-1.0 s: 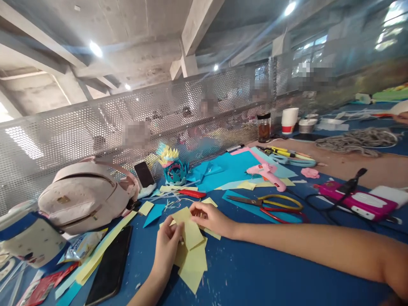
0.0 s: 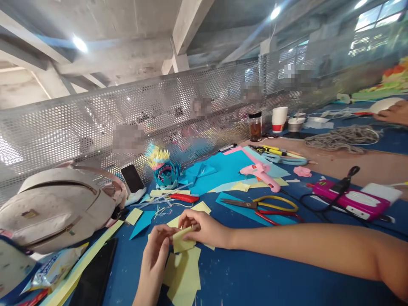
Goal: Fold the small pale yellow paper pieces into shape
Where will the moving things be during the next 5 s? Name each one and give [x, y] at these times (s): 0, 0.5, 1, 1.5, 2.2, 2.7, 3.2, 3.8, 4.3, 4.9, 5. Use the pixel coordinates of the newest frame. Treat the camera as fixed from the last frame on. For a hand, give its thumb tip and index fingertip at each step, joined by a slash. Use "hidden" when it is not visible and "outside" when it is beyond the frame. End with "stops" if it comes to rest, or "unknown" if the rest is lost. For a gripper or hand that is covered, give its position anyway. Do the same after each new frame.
left hand: [170, 235]/[175, 231] [178, 239]/[178, 246] [182, 241]/[177, 239] [181, 241]/[173, 237] [182, 242]/[176, 241] [182, 243]/[175, 246] [180, 240]/[174, 248] [180, 241]/[174, 249] [180, 242]/[173, 247] [176, 242]/[169, 245] [176, 242]/[170, 244]
right hand: [183, 239]/[180, 227] [184, 249]/[183, 237] [183, 240]/[183, 229] [182, 239]/[181, 230] [182, 238]/[181, 230] [181, 237]/[188, 234] [182, 236]/[188, 232] [181, 235]/[188, 232] [182, 235]/[187, 234] [182, 235]/[190, 237] [182, 234]/[189, 236]

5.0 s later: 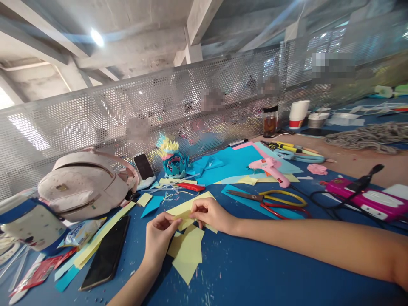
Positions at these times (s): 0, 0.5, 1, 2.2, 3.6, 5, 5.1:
left hand: [182, 221]/[177, 223] [178, 218]/[175, 221] [177, 215]/[173, 219] [186, 220]/[184, 215] [188, 221]/[186, 221] [187, 221]/[184, 226] [187, 220]/[184, 225]

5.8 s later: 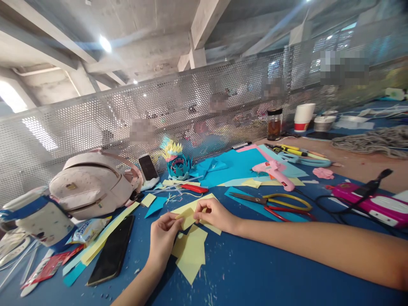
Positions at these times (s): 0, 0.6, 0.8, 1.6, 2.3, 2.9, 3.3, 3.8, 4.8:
pale yellow paper piece: [188, 218] [188, 219] [192, 222] [193, 223] [192, 223] [190, 221] [190, 221] [190, 221] [197, 224]

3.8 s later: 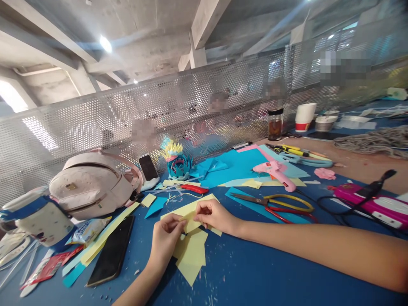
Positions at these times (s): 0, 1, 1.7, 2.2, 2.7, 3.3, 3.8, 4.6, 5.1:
pale yellow paper piece: [191, 222] [197, 225] [197, 232] [197, 231] [196, 230] [189, 219] [188, 219] [178, 217] [191, 233]
pale yellow paper piece: [215, 230] [215, 230] [215, 230] [215, 230] [215, 230] [215, 230] [215, 230] [215, 230] [207, 220]
small pale yellow paper square: hidden hidden hidden hidden hidden hidden hidden [199, 196] [200, 255]
left hand: [189, 220]/[187, 223] [186, 219]/[183, 224] [188, 222]/[190, 223] [189, 222]/[190, 226] [188, 222]/[186, 226] [186, 220]/[180, 225] [185, 218]/[178, 227] [184, 217]/[182, 207] [172, 214]/[180, 212]
right hand: [191, 218]/[199, 218] [193, 215]/[195, 218] [192, 222]/[191, 224] [192, 224]/[193, 226] [192, 219]/[193, 220] [193, 215]/[200, 215] [193, 213]/[200, 214] [203, 193]/[201, 199] [201, 210]/[193, 203]

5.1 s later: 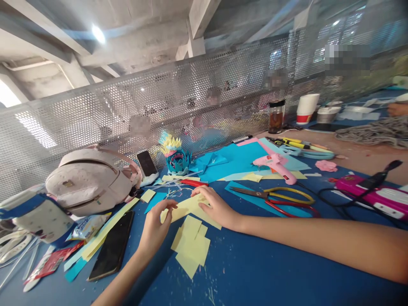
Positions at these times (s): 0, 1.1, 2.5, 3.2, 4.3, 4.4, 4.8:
pale yellow paper piece: [207, 215] [188, 211] [188, 213] [188, 214] [190, 222] stops
left hand: [171, 209]/[179, 207] [184, 214]/[185, 204] [194, 220]/[189, 218] [190, 216]/[191, 215] [187, 215]/[186, 222] [186, 215]/[187, 221] [188, 218]/[187, 225]
right hand: [201, 204]/[192, 197] [194, 209]/[187, 195] [192, 215]/[187, 196] [191, 211]/[191, 206] [191, 216]/[200, 213] stops

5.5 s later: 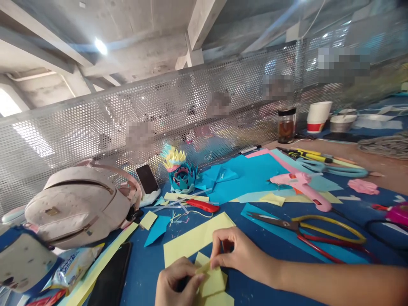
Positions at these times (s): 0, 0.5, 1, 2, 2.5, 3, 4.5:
pale yellow paper piece: [211, 279] [207, 276] [204, 273] [213, 290] [213, 291] [204, 279] [203, 285]
left hand: [204, 270]/[205, 282] [201, 268]/[202, 279] [199, 266]/[199, 275] [210, 281]/[202, 278] [211, 285]/[201, 276] [202, 275]/[194, 270] [196, 266]/[193, 269]
right hand: [208, 266]/[216, 262] [206, 269]/[216, 270] [208, 281]/[220, 271] [209, 277]/[234, 303] [212, 280]/outside [211, 291]/outside [209, 274]/[213, 273]

